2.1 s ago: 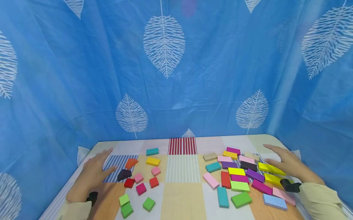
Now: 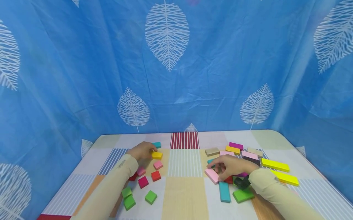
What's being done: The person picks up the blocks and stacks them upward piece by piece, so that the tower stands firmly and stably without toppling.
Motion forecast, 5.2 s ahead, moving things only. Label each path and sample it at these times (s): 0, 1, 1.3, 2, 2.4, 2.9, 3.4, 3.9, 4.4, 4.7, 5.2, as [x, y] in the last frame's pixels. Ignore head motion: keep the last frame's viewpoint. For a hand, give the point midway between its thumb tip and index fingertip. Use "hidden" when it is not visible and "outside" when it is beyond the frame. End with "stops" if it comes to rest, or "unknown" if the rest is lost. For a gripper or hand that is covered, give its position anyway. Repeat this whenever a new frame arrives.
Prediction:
golden yellow block: [157, 155] [174, 157] [177, 164] [175, 179] stops
light pink block: [212, 175] [209, 174] [205, 173] [187, 178] [183, 179] stops
left hand: [155, 157] [173, 159] [176, 166] [175, 182] [173, 182] [173, 183] [170, 166] [162, 144] [154, 147] [156, 149] [160, 148]
right hand: [214, 176] [212, 175] [208, 175] [191, 180] [186, 181] [186, 181] [198, 165] [215, 160] [217, 163] [211, 163] [213, 166]

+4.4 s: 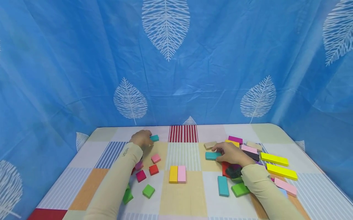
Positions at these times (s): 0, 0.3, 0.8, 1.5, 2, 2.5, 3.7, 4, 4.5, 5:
teal block: [154, 138] [157, 141] [159, 140] [173, 144] [187, 160] [191, 172] stops
teal block: [212, 156] [210, 158] [209, 159] [206, 158] [205, 164] [202, 172] [198, 174] stops
left hand: [152, 140] [154, 142] [158, 141] [173, 146] [186, 162] [191, 174] [190, 174] [192, 167] [177, 158] [171, 161]
right hand: [216, 158] [210, 158] [211, 161] [208, 159] [207, 166] [205, 174] [200, 177] [203, 170] [213, 148] [217, 144]

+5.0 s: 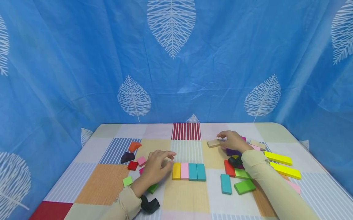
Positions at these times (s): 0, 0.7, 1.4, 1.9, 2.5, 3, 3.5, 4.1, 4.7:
plain wooden block: [213, 143] [204, 149] [192, 155] [185, 158] [181, 159] stops
left hand: [175, 159] [175, 172] [176, 172] [175, 173] [175, 174] [175, 173] [176, 167] stops
right hand: [220, 143] [211, 151] [200, 157] [193, 160] [188, 160] [188, 160] [204, 158] [224, 180] [224, 182]

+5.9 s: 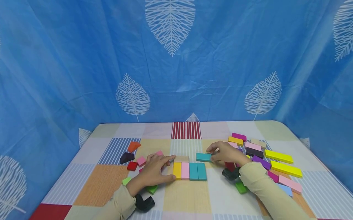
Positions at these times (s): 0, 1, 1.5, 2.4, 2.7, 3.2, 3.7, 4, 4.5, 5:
teal block: [204, 158] [196, 159] stops
red rectangular block: [230, 166] [230, 166] [230, 166] [229, 167] [222, 168] [221, 180] [210, 191] [199, 191] [188, 188] [183, 185]
right hand: [211, 159] [204, 161] [215, 156] [229, 166] [227, 169] [227, 182] [215, 194] [204, 195] [195, 191] [190, 188]

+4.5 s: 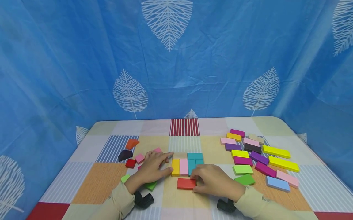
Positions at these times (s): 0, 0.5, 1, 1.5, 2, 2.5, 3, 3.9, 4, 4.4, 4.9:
red rectangular block: [186, 184] [181, 181] stops
green rectangular block: [245, 180] [245, 180] [245, 180] [245, 180] [245, 180] [245, 180] [245, 181] [227, 186] [223, 185] [211, 184] [200, 181]
right hand: [193, 187] [188, 185] [188, 183] [188, 183] [201, 178] [229, 177] [254, 179] [236, 187] [232, 187] [219, 186] [209, 184]

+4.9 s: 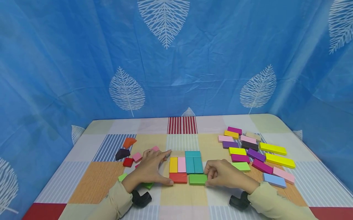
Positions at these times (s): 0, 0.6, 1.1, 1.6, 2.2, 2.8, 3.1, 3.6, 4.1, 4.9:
lime green rectangular block: [241, 167] [241, 167] [241, 167] [241, 167] [233, 171] [224, 175] [213, 174] [197, 166] [184, 162] [177, 164]
right hand: [207, 182] [205, 181] [216, 172] [237, 166] [228, 171] [225, 178] [215, 175] [199, 168] [186, 163] [180, 166]

